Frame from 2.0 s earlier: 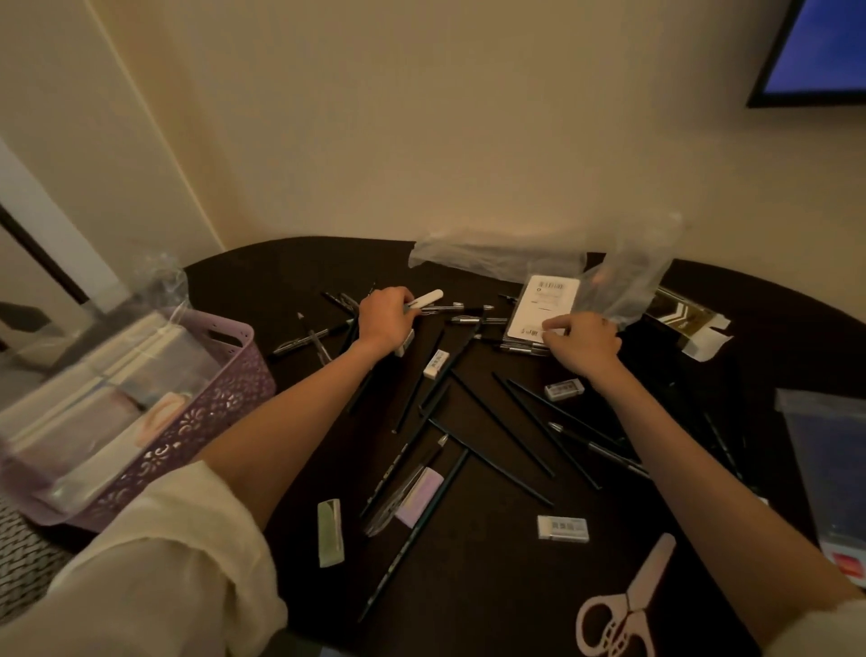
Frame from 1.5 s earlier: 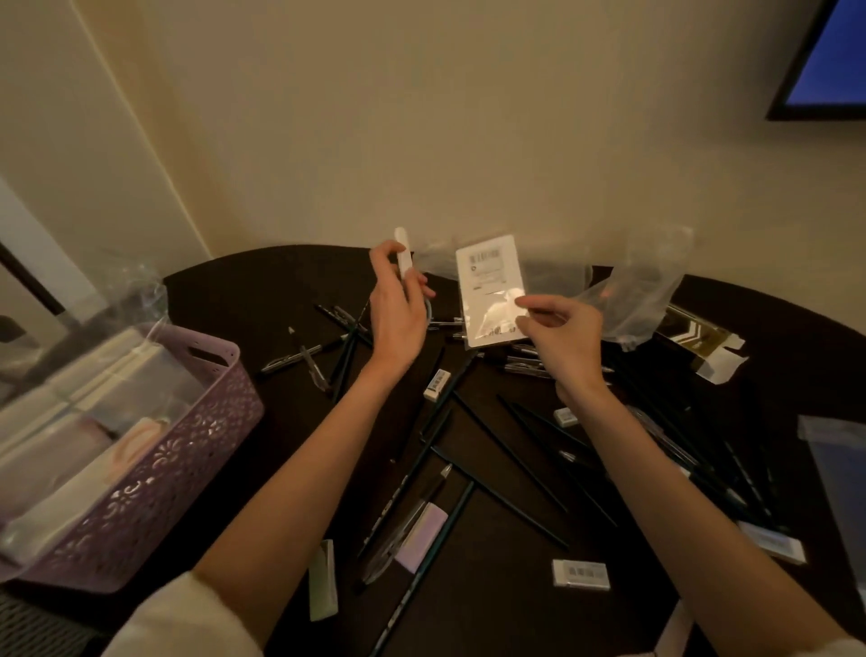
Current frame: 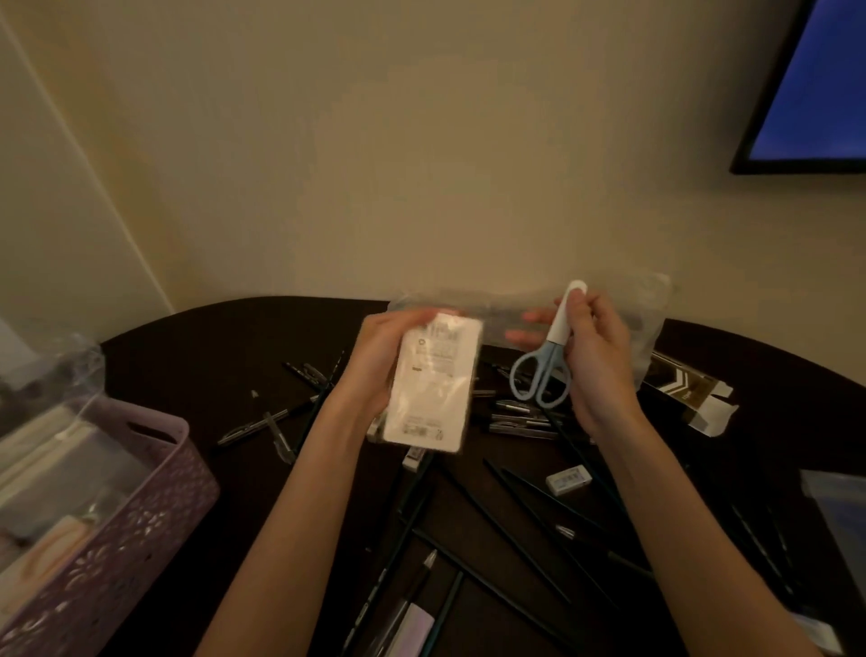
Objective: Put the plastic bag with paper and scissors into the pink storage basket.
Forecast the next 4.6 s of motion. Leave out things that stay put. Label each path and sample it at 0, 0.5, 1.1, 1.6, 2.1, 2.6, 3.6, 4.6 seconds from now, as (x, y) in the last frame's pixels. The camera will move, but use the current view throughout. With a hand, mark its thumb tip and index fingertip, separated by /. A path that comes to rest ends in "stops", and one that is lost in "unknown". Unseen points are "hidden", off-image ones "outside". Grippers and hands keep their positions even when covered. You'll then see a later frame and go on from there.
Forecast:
blue scissors with white blade cover: (553, 347) (534, 393) (517, 358) (515, 352) (513, 366) (489, 345) hidden hidden
plastic packet with white paper card: (433, 382) (428, 392) (421, 403) (426, 423) (436, 427) (474, 405) (480, 377) (453, 566)
left hand: (436, 314)/(451, 316) (425, 330)/(430, 338) (432, 327)/(439, 342) (461, 349)/(466, 363) (480, 345)/(489, 370) (481, 324)/(500, 337) (461, 302)/(486, 316) (347, 462)/(394, 456)
right hand: (571, 288)/(552, 304) (524, 344)/(519, 357) (496, 356)/(513, 334) (501, 359)/(509, 345) (504, 361)/(521, 333) (483, 333)/(494, 325) (498, 345)/(499, 340) (456, 476)/(445, 456)

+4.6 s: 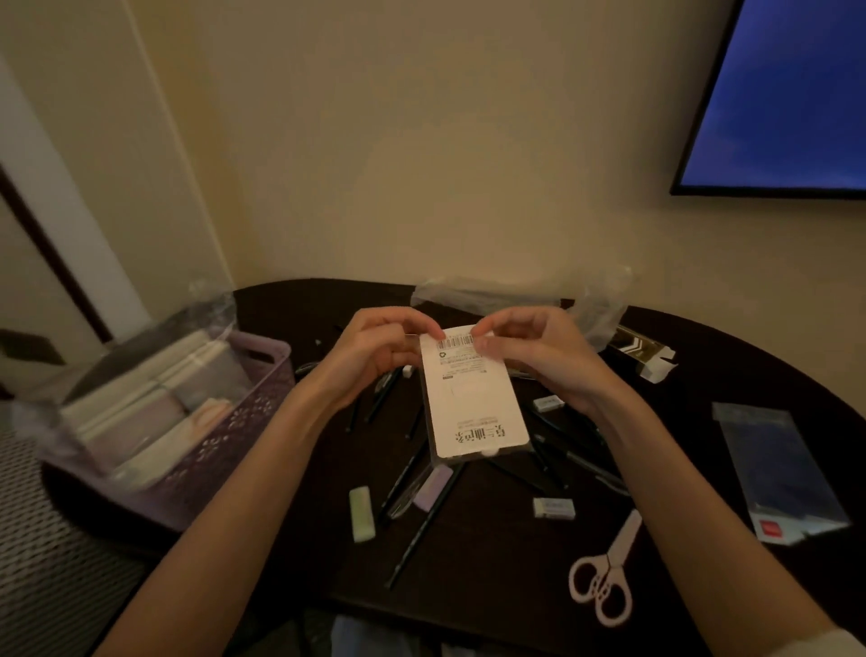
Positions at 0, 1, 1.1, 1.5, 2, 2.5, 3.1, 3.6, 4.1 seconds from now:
blue scissors with white blade cover: hidden hidden hidden hidden (201, 382) (198, 404) (199, 420) (210, 416) (193, 424)
plastic packet with white paper card: (472, 393) (288, 407) (272, 400) (251, 377) (193, 388) (194, 410) (197, 425) (205, 422) (179, 440)
left hand: (417, 336)/(441, 338) (241, 358)/(254, 364) (228, 361)/(259, 363) (213, 393)/(265, 377) (208, 406)/(160, 397) (204, 417)/(160, 411) (178, 419)/(159, 440) (179, 409)/(177, 404) (410, 452)/(412, 414)
right hand: (476, 343)/(470, 336) (294, 357)/(295, 339) (286, 354)/(283, 340) (279, 334)/(270, 320) (274, 360)/(269, 340) (262, 403)/(255, 371) (265, 415)/(255, 385) (305, 405)/(302, 368) (512, 387)/(517, 366)

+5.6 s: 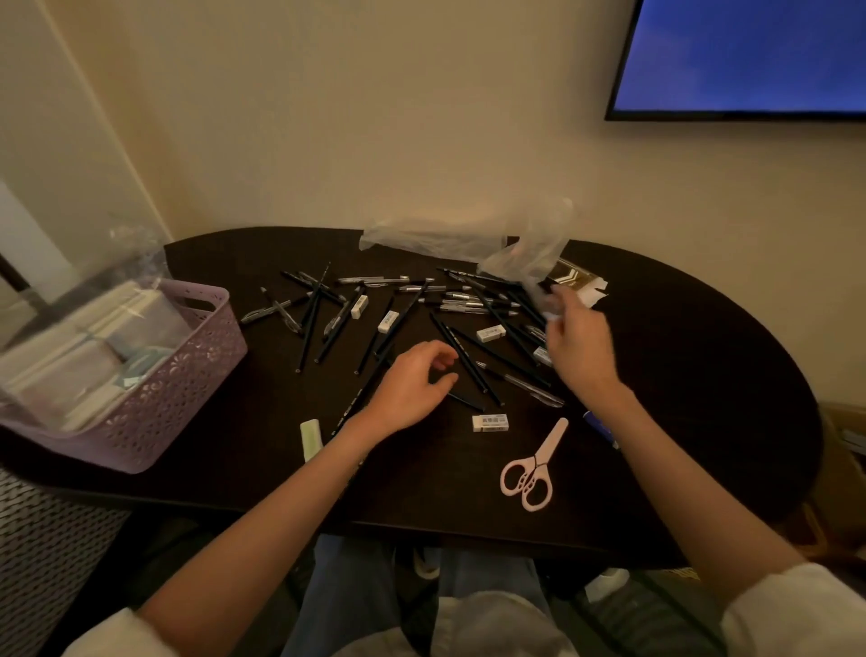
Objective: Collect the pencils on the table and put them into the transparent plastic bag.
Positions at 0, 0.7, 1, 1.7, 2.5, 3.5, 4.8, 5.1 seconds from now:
pink scissors: (537, 465) (537, 465) (537, 465) (531, 470) (435, 359) (416, 298) (420, 295) (419, 285)
clear plastic sleeve with blue header: (545, 301) (415, 349) (397, 355) (409, 414) (354, 419) (346, 434) (354, 435) (365, 437)
left hand: (456, 372)/(459, 352) (367, 306)/(374, 304) (354, 307)/(363, 308) (386, 338)/(393, 342) (348, 340)/(327, 325) (368, 345)/(361, 341) (365, 346)/(373, 332) (376, 352)/(381, 334)
right hand: (551, 322)/(554, 287) (433, 340)/(420, 326) (422, 354)/(418, 344) (498, 456)/(496, 446) (436, 332)/(429, 325) (447, 284)/(434, 277) (451, 277)/(442, 274) (450, 263)/(443, 257)

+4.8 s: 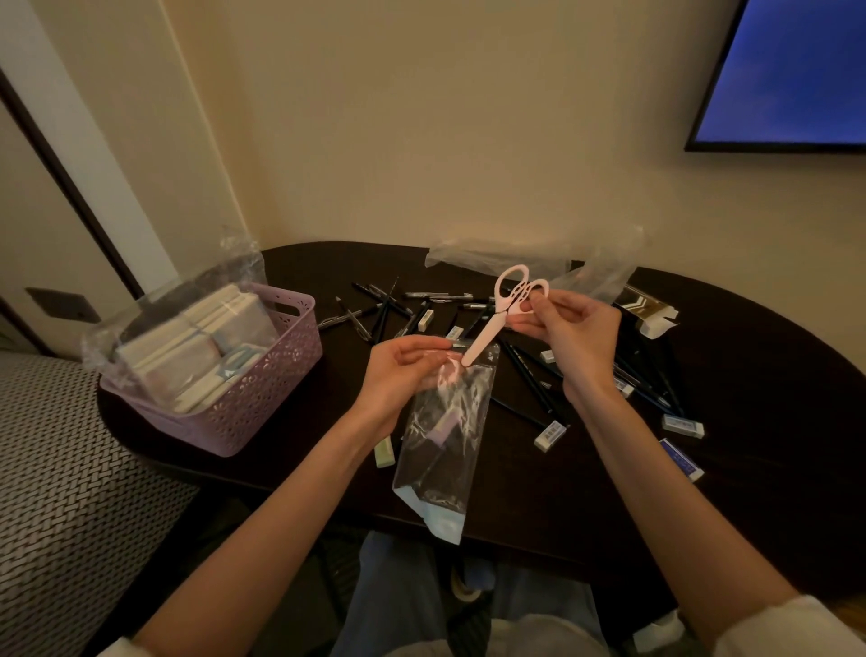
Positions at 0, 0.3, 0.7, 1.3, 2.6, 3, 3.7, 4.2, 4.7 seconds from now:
pink scissors: (503, 313) (504, 303) (504, 304) (503, 325) (466, 403) (463, 404) (463, 410) (439, 380) (311, 263)
clear plastic sleeve with blue header: (447, 438) (457, 441) (454, 443) (450, 443) (460, 404) (462, 409) (463, 416) (441, 390) (304, 302)
left hand: (443, 357)/(451, 345) (454, 364)/(459, 347) (460, 366)/(464, 350) (463, 361)/(464, 348) (447, 326)/(448, 306) (434, 317)/(448, 331) (444, 350)/(435, 335) (415, 318)/(417, 309) (297, 319)/(264, 270)
right hand: (533, 297)/(524, 294) (535, 284)/(527, 278) (535, 285)/(527, 280) (530, 302)/(522, 296) (482, 343)/(502, 307) (487, 349)/(482, 338) (474, 359)/(472, 347) (439, 324)/(438, 320) (313, 217)/(286, 210)

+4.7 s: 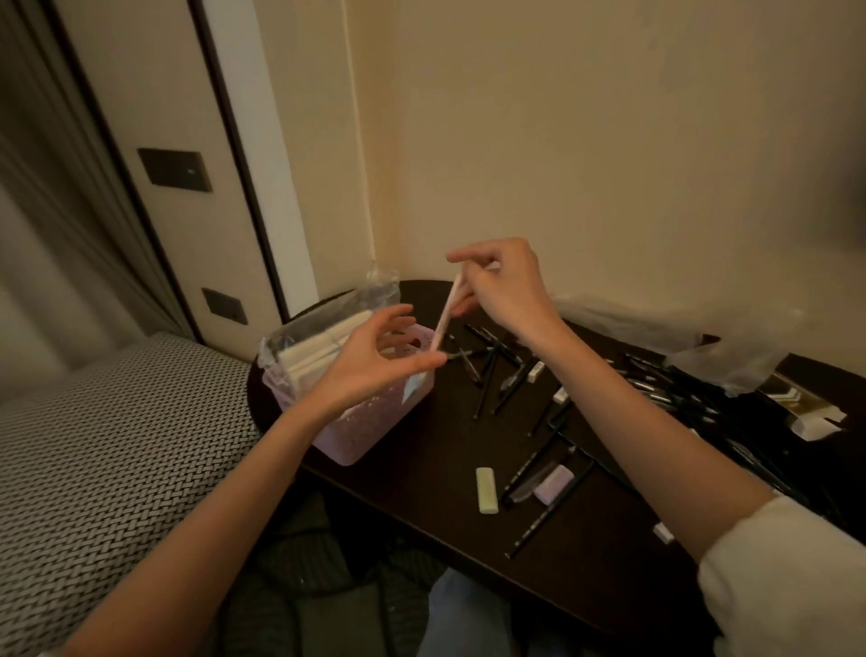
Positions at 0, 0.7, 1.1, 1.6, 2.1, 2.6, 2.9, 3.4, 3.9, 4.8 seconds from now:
pink scissors: (451, 305) (365, 344) (369, 382) (368, 383) (365, 387) (371, 380) (357, 386) stops
clear plastic sleeve with blue header: (436, 339) (354, 351) (364, 384) (366, 383) (362, 390) (368, 384) (353, 391) stops
long translucent plastic bag: (626, 321) (626, 321) (626, 321) (626, 321) (626, 321) (626, 321) (626, 321) (626, 321) (626, 321) (577, 286)
left hand: (447, 357)/(415, 307) (336, 353)/(343, 355) (331, 385)/(338, 364) (340, 406)/(343, 383) (342, 417)/(335, 397) (365, 363)/(364, 346) (449, 386)/(450, 369) (558, 417)/(560, 397) (586, 359)/(586, 334) (556, 337)/(555, 315)
right hand: (471, 268)/(448, 259) (388, 313)/(388, 316) (389, 360)/(399, 358) (393, 329)/(387, 327) (377, 369)/(376, 377) (445, 325)/(437, 309) (542, 380)/(534, 357) (650, 449)/(641, 418) (681, 375)/(678, 353) (623, 302)/(618, 305)

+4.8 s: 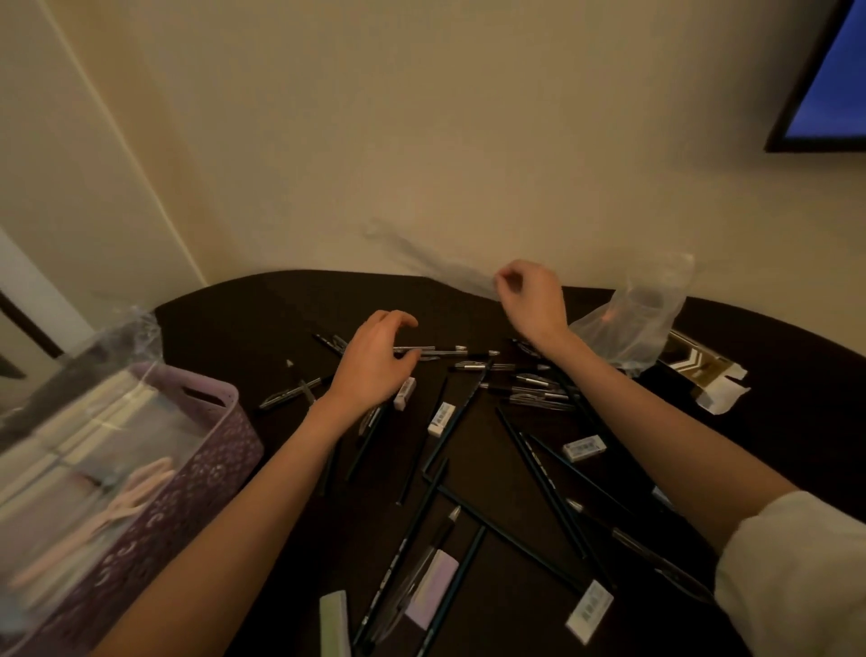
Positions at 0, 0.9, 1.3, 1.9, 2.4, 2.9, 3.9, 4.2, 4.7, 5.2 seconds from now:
long translucent plastic bag: (440, 263) (375, 459) (265, 539) outside outside outside outside outside outside outside
dark green pencil: (452, 592) (452, 592) (452, 592) (452, 592) (452, 592) (454, 579) (423, 372) (417, 373) (366, 447) (353, 480)
dark green pencil: (401, 553) (401, 553) (401, 553) (401, 553) (401, 553) (397, 555) (444, 356) (426, 354) (372, 428) (357, 457)
left hand: (419, 345)/(415, 312) (312, 556)/(323, 511) (262, 616)/(259, 597) outside (247, 591)/(242, 620) (259, 575)/(253, 587) (288, 547)/(277, 549) (296, 544)/(290, 542) (286, 533)/(288, 534) (312, 515)/(315, 514)
right hand: (498, 277)/(494, 280) (411, 404)/(398, 403) (285, 490)/(243, 485) outside (368, 582)/(353, 583) (412, 612)/(401, 609) (349, 377)/(393, 424) (380, 326)/(365, 428) (301, 477)/(306, 497) (334, 454)/(328, 490)

